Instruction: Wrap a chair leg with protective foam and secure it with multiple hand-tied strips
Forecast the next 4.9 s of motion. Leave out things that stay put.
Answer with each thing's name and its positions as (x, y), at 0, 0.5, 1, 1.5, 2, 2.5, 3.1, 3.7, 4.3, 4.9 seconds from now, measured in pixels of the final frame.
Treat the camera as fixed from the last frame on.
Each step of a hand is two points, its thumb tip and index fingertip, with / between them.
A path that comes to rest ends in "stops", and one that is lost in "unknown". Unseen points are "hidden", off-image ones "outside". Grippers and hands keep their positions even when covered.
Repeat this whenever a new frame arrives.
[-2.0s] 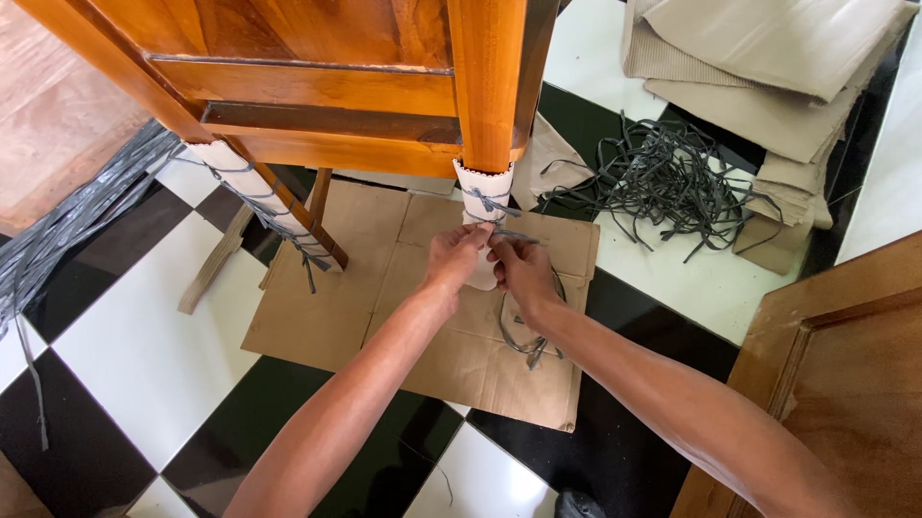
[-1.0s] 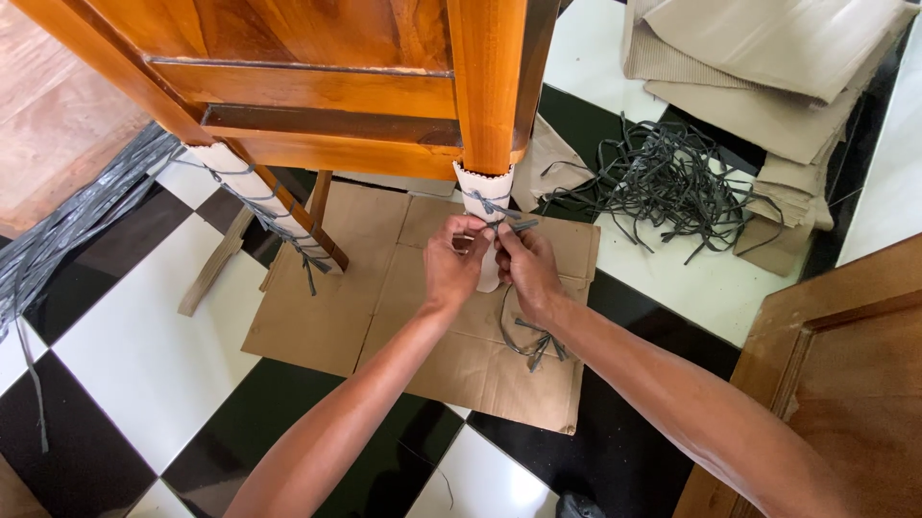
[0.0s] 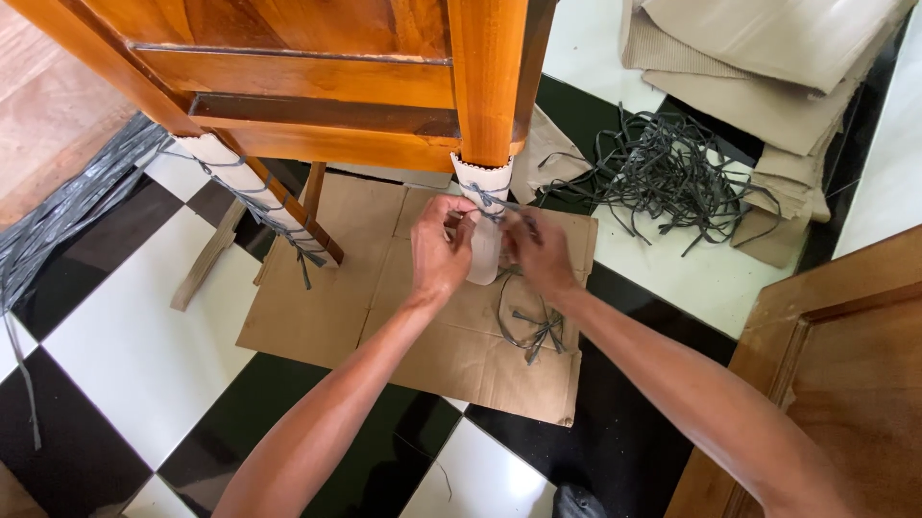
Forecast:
dark gray plastic strip: hidden (554, 289) (561, 294) (519, 213) (507, 223) (506, 242) (497, 265) (489, 268) (482, 258) (479, 255)
left hand: (476, 214)/(475, 212) (445, 250)/(446, 243) (438, 263)/(439, 254) (448, 212)/(456, 182) (448, 227)/(449, 227) (460, 254)/(456, 257) (453, 263)/(448, 267) (473, 279)/(465, 285) (483, 278)/(473, 285) (500, 283)/(493, 290)
right hand: (510, 215)/(500, 230) (576, 293)/(572, 289) (566, 287)/(572, 284) (519, 173)/(510, 191) (516, 231)/(503, 209) (522, 249)/(503, 237) (512, 256)/(500, 245) (502, 259)/(486, 254) (499, 255)/(488, 247) (491, 256)/(481, 251)

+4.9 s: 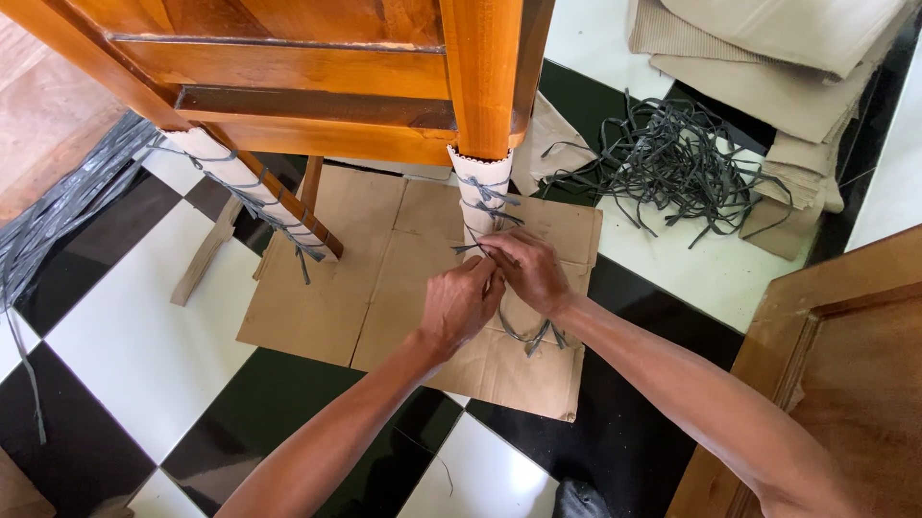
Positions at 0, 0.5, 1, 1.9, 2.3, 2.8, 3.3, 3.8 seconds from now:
dark gray plastic strip: (475, 246) (486, 245) (483, 242) (484, 238) (489, 229) (488, 231) (488, 225) (494, 224)
left hand: (496, 274)/(490, 281) (493, 252)/(487, 257) (476, 251)/(469, 245) (471, 231)/(467, 238) (458, 231)/(457, 239) (455, 220)/(459, 226) (464, 225)/(465, 233) (494, 230)/(486, 230)
right hand: (488, 247)/(477, 242) (494, 244)/(473, 239) (490, 246)/(493, 249) (506, 245)/(509, 245) (517, 235)/(522, 228) (523, 237)/(523, 237) (505, 230)/(507, 226) (510, 225)/(503, 235)

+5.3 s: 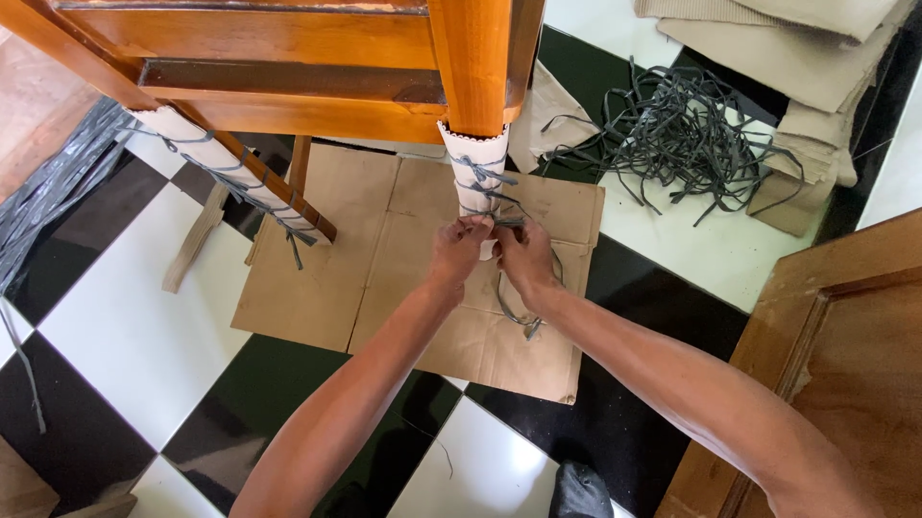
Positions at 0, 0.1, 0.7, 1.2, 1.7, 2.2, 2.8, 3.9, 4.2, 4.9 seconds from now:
dark gray plastic strip: hidden hidden hidden hidden hidden (547, 278) (543, 267) (509, 184) (514, 191) (499, 232)
left hand: (490, 222)/(491, 223) (485, 223)/(485, 225) (488, 221)/(480, 214) (479, 217)/(475, 214) (475, 216)/(472, 213) (475, 218)/(473, 212) (437, 254)/(440, 243) (456, 188)/(456, 179) (461, 176)/(466, 173) (447, 240)/(448, 239)
right hand: (500, 228)/(491, 232) (502, 226)/(493, 221) (500, 216)/(493, 228) (498, 206)/(492, 227) (506, 207)/(497, 226) (554, 236)/(555, 247) (539, 247)/(538, 247) (509, 175)/(506, 169) (502, 168)/(499, 165) (520, 227)/(501, 226)

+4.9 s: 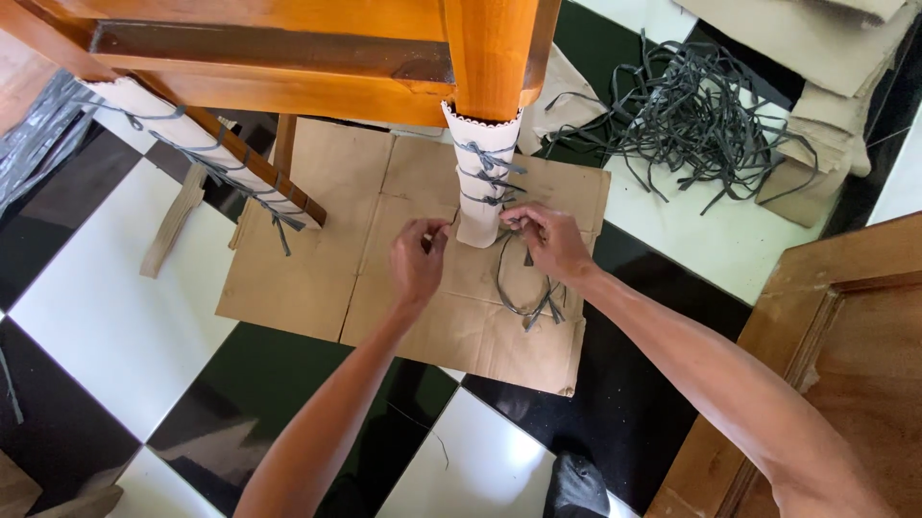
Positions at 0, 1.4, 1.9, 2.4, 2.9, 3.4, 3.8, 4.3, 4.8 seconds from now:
dark gray plastic strip: (501, 222) (471, 236) (477, 238) (474, 234) (486, 221) (488, 223) (487, 216) stops
left hand: (446, 230)/(447, 228) (483, 260)/(481, 258) (478, 238)/(467, 242) (475, 230)/(478, 239) (447, 222)/(449, 226) (446, 219)/(452, 225) (441, 210)/(447, 216) (449, 214)/(454, 220) (478, 222)/(479, 223)
right hand: (524, 217)/(504, 216) (480, 244)/(470, 241) (481, 245)/(486, 245) (487, 243)/(485, 248) (511, 221)/(516, 230) (512, 225)/(518, 235) (512, 210)/(523, 212) (500, 218)/(507, 223) (499, 218)/(500, 217)

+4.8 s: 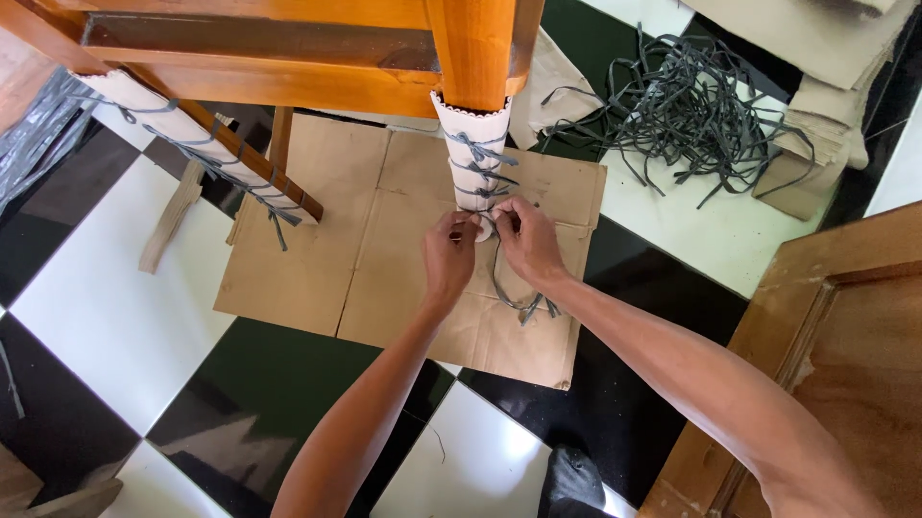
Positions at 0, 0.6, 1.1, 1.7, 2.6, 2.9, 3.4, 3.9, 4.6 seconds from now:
left hand: (474, 220)/(475, 221) (460, 208)/(466, 218) (482, 223)/(475, 221) (481, 220)/(481, 224) (476, 225)/(477, 227) (484, 225)/(480, 217) (467, 224)/(470, 217) (462, 220)/(464, 215) (429, 261)/(432, 253)
right hand: (495, 216)/(496, 215) (501, 214)/(498, 215) (498, 219)/(496, 222) (489, 235)/(482, 239) (489, 215)/(485, 230) (489, 215)/(485, 229) (494, 212)/(489, 230) (514, 207)/(512, 217) (549, 250)/(549, 247)

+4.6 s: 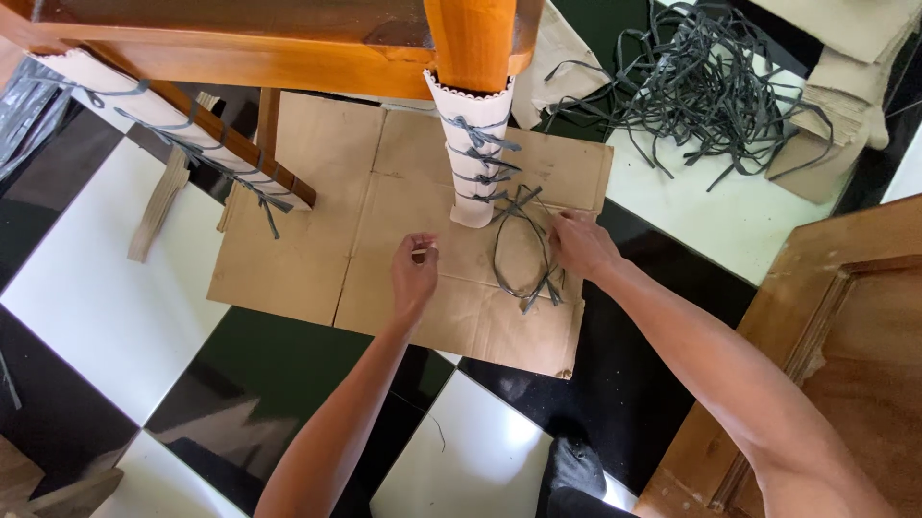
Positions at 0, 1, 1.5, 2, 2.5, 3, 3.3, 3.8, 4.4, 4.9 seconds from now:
dark gray plastic strip: (547, 256) (553, 246) (546, 220) (520, 209) (501, 217) (479, 226) (466, 236) (475, 232) (475, 230) (471, 225)
left hand: (431, 249)/(434, 240) (315, 291)/(317, 293) (410, 190)/(421, 164) (442, 186)/(441, 194) (440, 226)/(445, 226) (441, 246)/(441, 248) (456, 263)/(455, 264) (481, 253)/(473, 262) (473, 239)/(464, 241) (482, 231)/(474, 233)
right hand: (555, 235)/(556, 233) (553, 222)/(562, 218) (554, 137)/(557, 135) (499, 156)/(502, 158) (506, 213)/(510, 210) (501, 241)/(476, 226) (487, 233)/(480, 231) (479, 243)/(472, 234) (480, 234)/(486, 231) (488, 233)/(496, 236)

